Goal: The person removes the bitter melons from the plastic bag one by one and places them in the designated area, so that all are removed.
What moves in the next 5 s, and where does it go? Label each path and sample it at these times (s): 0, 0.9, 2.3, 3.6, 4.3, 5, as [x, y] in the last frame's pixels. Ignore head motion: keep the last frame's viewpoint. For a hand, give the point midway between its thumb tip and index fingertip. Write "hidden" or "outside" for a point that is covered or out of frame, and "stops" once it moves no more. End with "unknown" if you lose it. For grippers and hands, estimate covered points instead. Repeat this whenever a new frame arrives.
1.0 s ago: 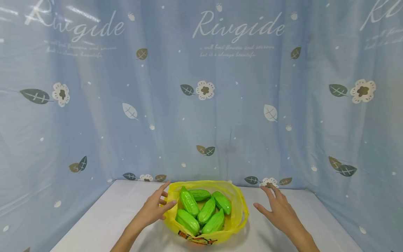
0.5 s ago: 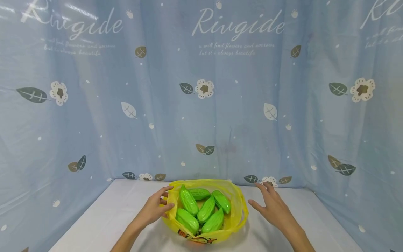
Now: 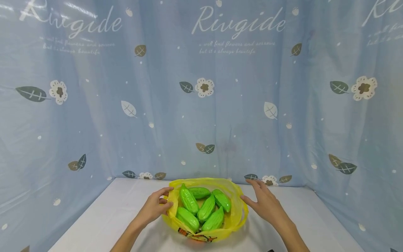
right hand: [244, 190] [230, 190] [214, 197] [214, 197] [214, 199] [216, 201]

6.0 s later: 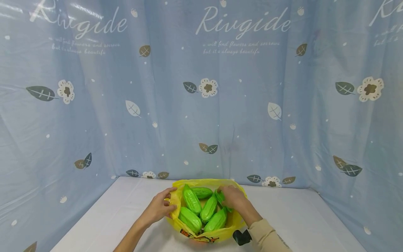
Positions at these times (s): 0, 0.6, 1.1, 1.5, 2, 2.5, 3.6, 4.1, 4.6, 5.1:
green bitter melon: [222, 200] [223, 199] [223, 198] [226, 199] [228, 199] [231, 197] [245, 197] [251, 196] [254, 196] [255, 196]
right hand: [219, 200] [219, 199] [220, 198] [221, 199] [224, 199] [227, 198] [241, 197] [247, 195] [252, 194] [253, 195]

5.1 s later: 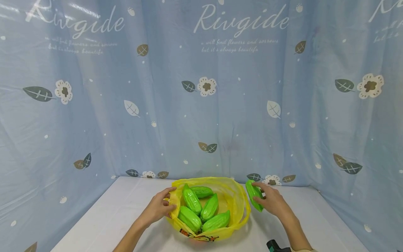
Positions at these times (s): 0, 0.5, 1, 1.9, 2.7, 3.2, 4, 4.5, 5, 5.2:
right hand: [253, 194] [253, 194] [254, 195] [253, 195] [253, 195] [252, 195] [255, 192] [255, 187] [250, 183] [247, 184]

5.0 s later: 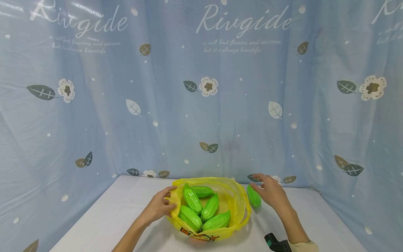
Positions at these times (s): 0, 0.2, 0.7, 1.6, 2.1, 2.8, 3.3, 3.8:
right hand: [251, 184] [248, 184] [238, 189] [225, 199] [218, 207] [213, 221] [212, 228] [214, 229]

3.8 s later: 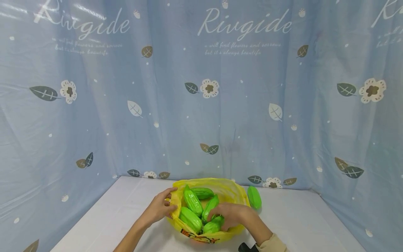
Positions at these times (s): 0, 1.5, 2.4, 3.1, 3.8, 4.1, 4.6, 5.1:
green bitter melon: [215, 224] [220, 221] [224, 216] [231, 210] [240, 205] [246, 203] [255, 200] [263, 198]
right hand: [214, 230] [218, 227] [220, 217] [227, 211] [238, 205] [243, 201] [252, 198] [261, 195]

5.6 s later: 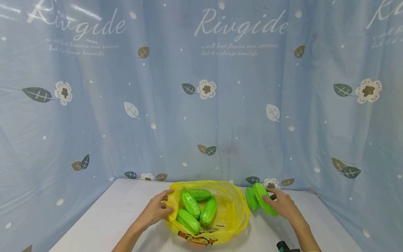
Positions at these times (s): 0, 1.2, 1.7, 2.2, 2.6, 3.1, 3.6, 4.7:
right hand: [264, 195] [268, 198] [269, 197] [267, 193] [259, 190] [245, 191] [233, 194] [218, 202]

